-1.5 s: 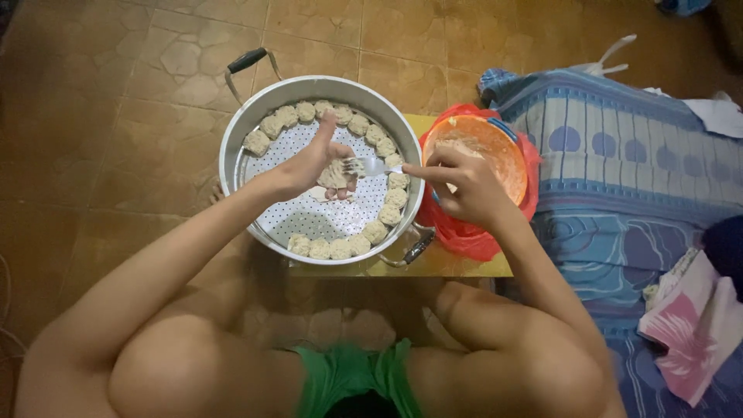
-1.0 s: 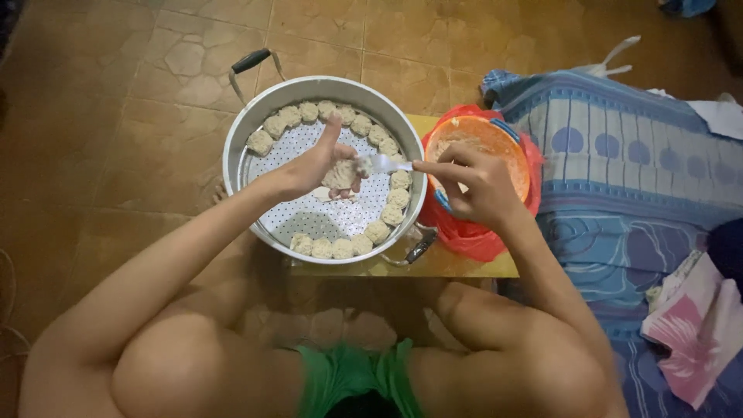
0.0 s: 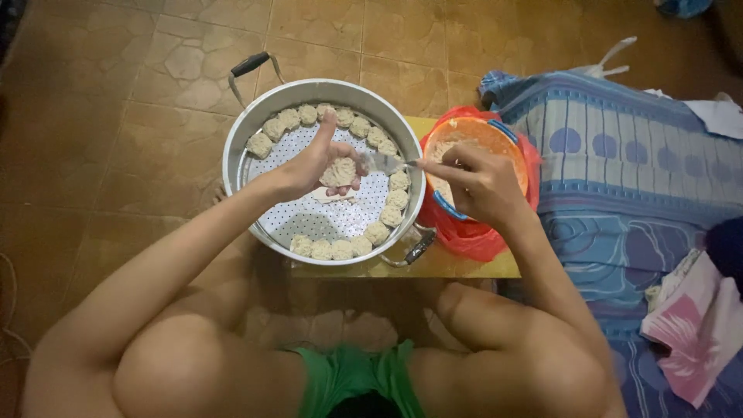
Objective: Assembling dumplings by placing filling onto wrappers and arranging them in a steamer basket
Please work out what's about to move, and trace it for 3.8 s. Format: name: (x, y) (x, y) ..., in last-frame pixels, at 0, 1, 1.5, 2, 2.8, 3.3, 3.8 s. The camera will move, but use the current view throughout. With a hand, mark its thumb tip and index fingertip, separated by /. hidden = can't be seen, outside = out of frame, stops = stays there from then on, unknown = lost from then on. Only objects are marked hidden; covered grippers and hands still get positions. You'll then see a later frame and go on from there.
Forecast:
metal fork: (398, 164) (392, 165) (394, 163) (388, 167) (395, 153) (384, 152) (379, 154)
dumpling with pale filling: (338, 173) (340, 175) (343, 172) (341, 170) (342, 145) (340, 138) (339, 131)
left hand: (328, 111)/(363, 177) (328, 112)/(368, 177) (324, 116)/(354, 167) (329, 117)/(357, 163) (331, 102)/(353, 119) (327, 108)/(346, 114) (327, 108)/(335, 91)
right hand: (451, 165)/(421, 170) (439, 168)/(409, 167) (445, 167)/(411, 165) (436, 172)/(405, 173) (442, 161)/(408, 159) (423, 169)/(400, 154) (423, 171)/(398, 161)

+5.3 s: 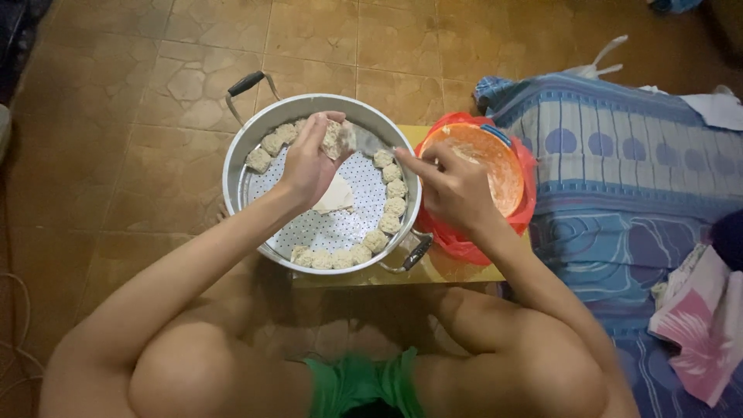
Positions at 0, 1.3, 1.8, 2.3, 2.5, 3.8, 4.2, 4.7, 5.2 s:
metal fork: (381, 145) (407, 131) (476, 172) (481, 165) (477, 165) (468, 158) (400, 150) (382, 164) (411, 136)
dumpling with pale filling: (334, 139) (337, 144) (333, 154) (333, 157) (334, 156) (338, 160) (346, 161) (346, 156) (325, 138)
left hand: (319, 116)/(339, 118) (314, 111)/(345, 123) (335, 148)/(341, 136) (335, 152)/(344, 139) (336, 151)/(343, 139) (334, 135)/(350, 139) (326, 122)/(360, 137) (348, 151)/(361, 136) (323, 134)/(335, 114)
right hand: (428, 168)/(396, 156) (454, 155)/(425, 139) (485, 173)/(487, 174) (487, 164)/(492, 166) (483, 165)/(490, 167) (479, 165)/(477, 158) (428, 162)/(415, 154) (414, 178)/(393, 169) (450, 159)/(427, 145)

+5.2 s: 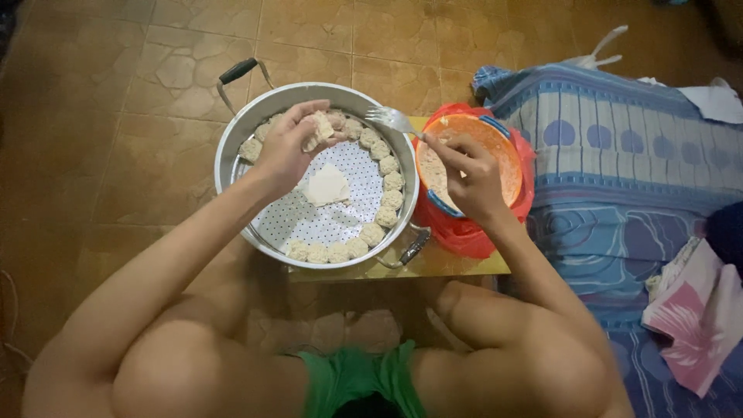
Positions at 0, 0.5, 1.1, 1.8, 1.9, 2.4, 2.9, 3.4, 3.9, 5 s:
metal fork: (407, 128) (381, 155) (375, 168) (382, 160) (379, 166) (383, 158) (385, 164) (383, 162) (384, 155) (483, 154)
dumpling with pale filling: (319, 129) (333, 148) (328, 171) (330, 169) (328, 169) (330, 171) (331, 171) (328, 169) (327, 156) (329, 146)
left hand: (317, 125)/(329, 105) (322, 119)/(349, 114) (316, 110)/(353, 166) (315, 111)/(349, 162) (314, 110)/(350, 161) (321, 114)/(351, 160) (314, 113)/(348, 163) (315, 107)/(348, 164) (299, 101)/(342, 142) (331, 122)/(339, 130)
right hand: (448, 151)/(424, 137) (425, 167)/(400, 160) (424, 173)/(390, 171) (433, 163)/(398, 161) (429, 168)/(395, 169) (432, 164)/(399, 161) (434, 167)/(403, 170) (430, 166)/(398, 169) (432, 162)/(403, 161) (492, 155)/(498, 158)

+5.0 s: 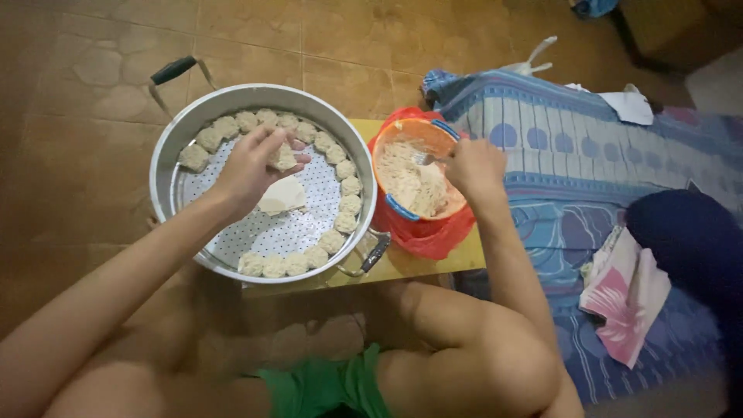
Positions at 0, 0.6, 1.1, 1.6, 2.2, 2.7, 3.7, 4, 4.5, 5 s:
metal fork: (438, 159) (421, 149) (418, 160) (420, 162) (426, 159) (420, 161) (390, 143) (344, 153) (334, 164) (340, 148)
dumpling with pale filling: (282, 156) (282, 157) (282, 157) (285, 158) (284, 157) (285, 157) (290, 156) (293, 154) (289, 148) (274, 136)
left hand: (283, 130)/(292, 138) (284, 135)/(292, 135) (286, 134)/(294, 135) (288, 134)/(296, 136) (287, 134)/(294, 133) (290, 135)/(296, 134) (268, 114)/(303, 129) (276, 118)/(306, 125) (298, 143)/(302, 119) (277, 134)/(277, 105)
right hand: (446, 160)/(452, 162) (430, 155)/(437, 161) (421, 165)/(426, 168) (421, 168)/(420, 166) (430, 166)/(433, 165) (423, 163)/(422, 162) (417, 161)/(409, 147) (374, 168)/(361, 160) (363, 183)/(347, 172) (387, 173)/(362, 157)

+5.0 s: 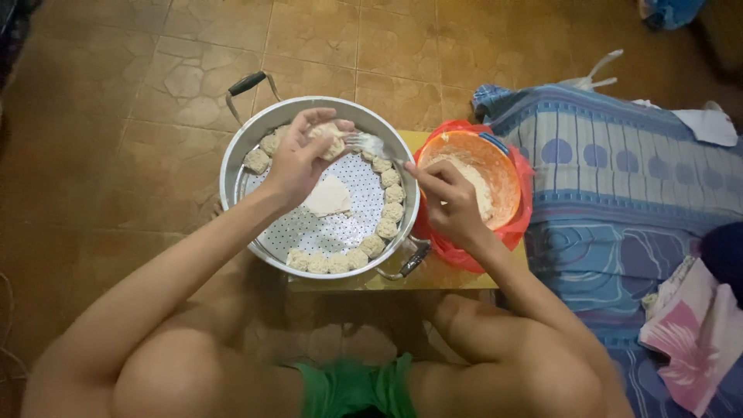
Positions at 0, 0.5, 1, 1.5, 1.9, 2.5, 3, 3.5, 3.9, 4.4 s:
metal fork: (387, 153) (387, 153) (379, 165) (380, 161) (379, 170) (372, 185) stops
dumpling with pale filling: (327, 140) (329, 145) (327, 147) (328, 144) (328, 149) (328, 184) stops
left hand: (330, 138)/(333, 112) (313, 116)/(338, 115) (315, 115)/(339, 120) (314, 116)/(339, 121) (314, 119)/(342, 124) (329, 130)/(351, 175) stops
right hand: (430, 179)/(407, 163) (431, 178)/(406, 159) (419, 184)/(396, 171) (425, 183)/(396, 168) (425, 186)/(395, 177) (421, 193)/(392, 190) (427, 192)/(391, 185) (426, 193)/(390, 188) (422, 192)/(387, 191) (428, 191)/(393, 186)

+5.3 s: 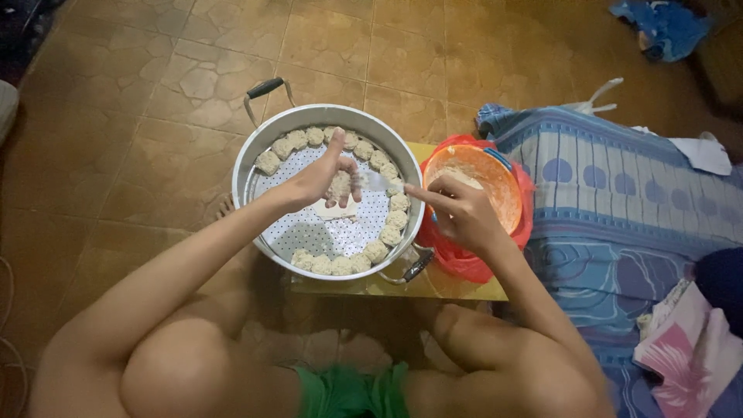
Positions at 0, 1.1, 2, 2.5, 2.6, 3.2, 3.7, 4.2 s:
metal fork: (391, 185) (392, 182) (394, 182) (391, 180) (393, 181) (401, 176) (400, 169) (395, 169)
dumpling with pale filling: (338, 186) (340, 184) (343, 185) (345, 181) (346, 180) (343, 156) (348, 148) (340, 150)
left hand: (338, 128)/(358, 188) (336, 124)/(358, 185) (338, 128)/(361, 184) (340, 127)/(365, 172) (340, 128)/(365, 172) (317, 115)/(358, 142) (330, 115)/(356, 123) (326, 119)/(352, 138)
right hand: (440, 196)/(407, 190) (440, 195)/(408, 190) (440, 191)/(408, 189) (435, 194)/(405, 186) (439, 194)/(408, 187) (442, 189)/(415, 183) (444, 185)/(415, 176) (436, 186)/(408, 174)

